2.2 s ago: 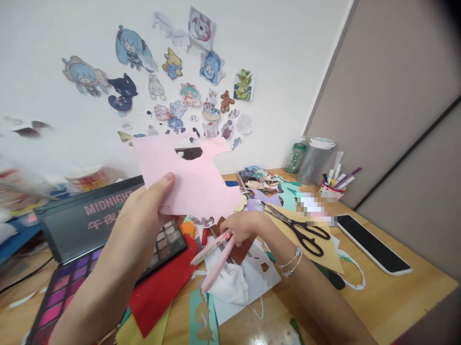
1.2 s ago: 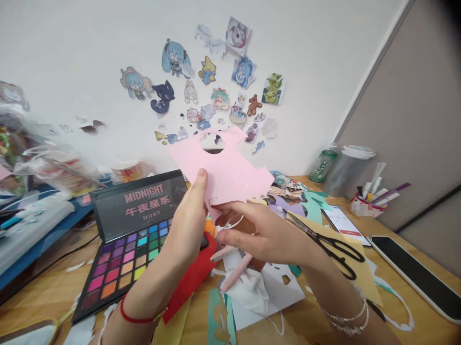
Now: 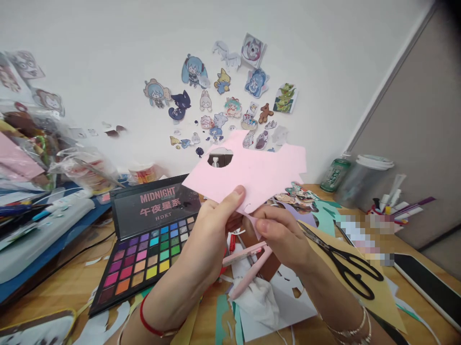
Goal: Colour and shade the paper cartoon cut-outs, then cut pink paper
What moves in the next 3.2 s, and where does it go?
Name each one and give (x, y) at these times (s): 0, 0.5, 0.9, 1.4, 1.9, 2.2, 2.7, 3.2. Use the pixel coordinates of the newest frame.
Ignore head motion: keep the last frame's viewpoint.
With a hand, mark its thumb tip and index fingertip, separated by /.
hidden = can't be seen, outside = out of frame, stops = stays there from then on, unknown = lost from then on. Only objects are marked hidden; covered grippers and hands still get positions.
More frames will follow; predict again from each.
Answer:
pink paper sheet with cut-out holes: (246, 173) (235, 176) (230, 175) (213, 159) (211, 165) (214, 167) (215, 167) (218, 170)
small pink paper scrap: (254, 225) (254, 221) (255, 221) (247, 201) (236, 214) (233, 220) (230, 222) (228, 224)
left hand: (249, 188)/(254, 198) (237, 185)/(237, 199) (229, 186)/(224, 204) (217, 169)/(220, 194) (216, 172)/(223, 191) (217, 173)/(223, 192) (214, 174)/(217, 193) (218, 176)/(221, 197)
right hand: (255, 222)/(260, 242) (255, 218)/(263, 238) (259, 214)/(269, 237) (250, 198)/(256, 218) (233, 219)/(232, 228) (232, 227)/(228, 218) (235, 224)/(238, 234) (232, 232)/(235, 239)

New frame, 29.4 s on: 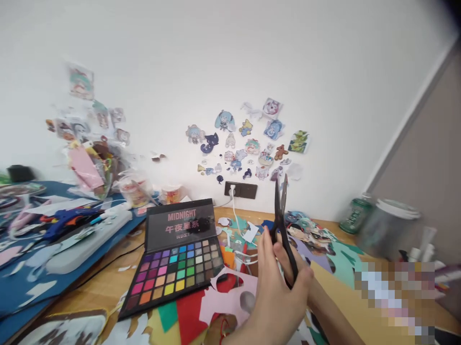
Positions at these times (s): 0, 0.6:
left hand: (302, 275)/(265, 234) (300, 270)/(277, 231)
right hand: (269, 240)/(259, 242) (260, 246)/(261, 253)

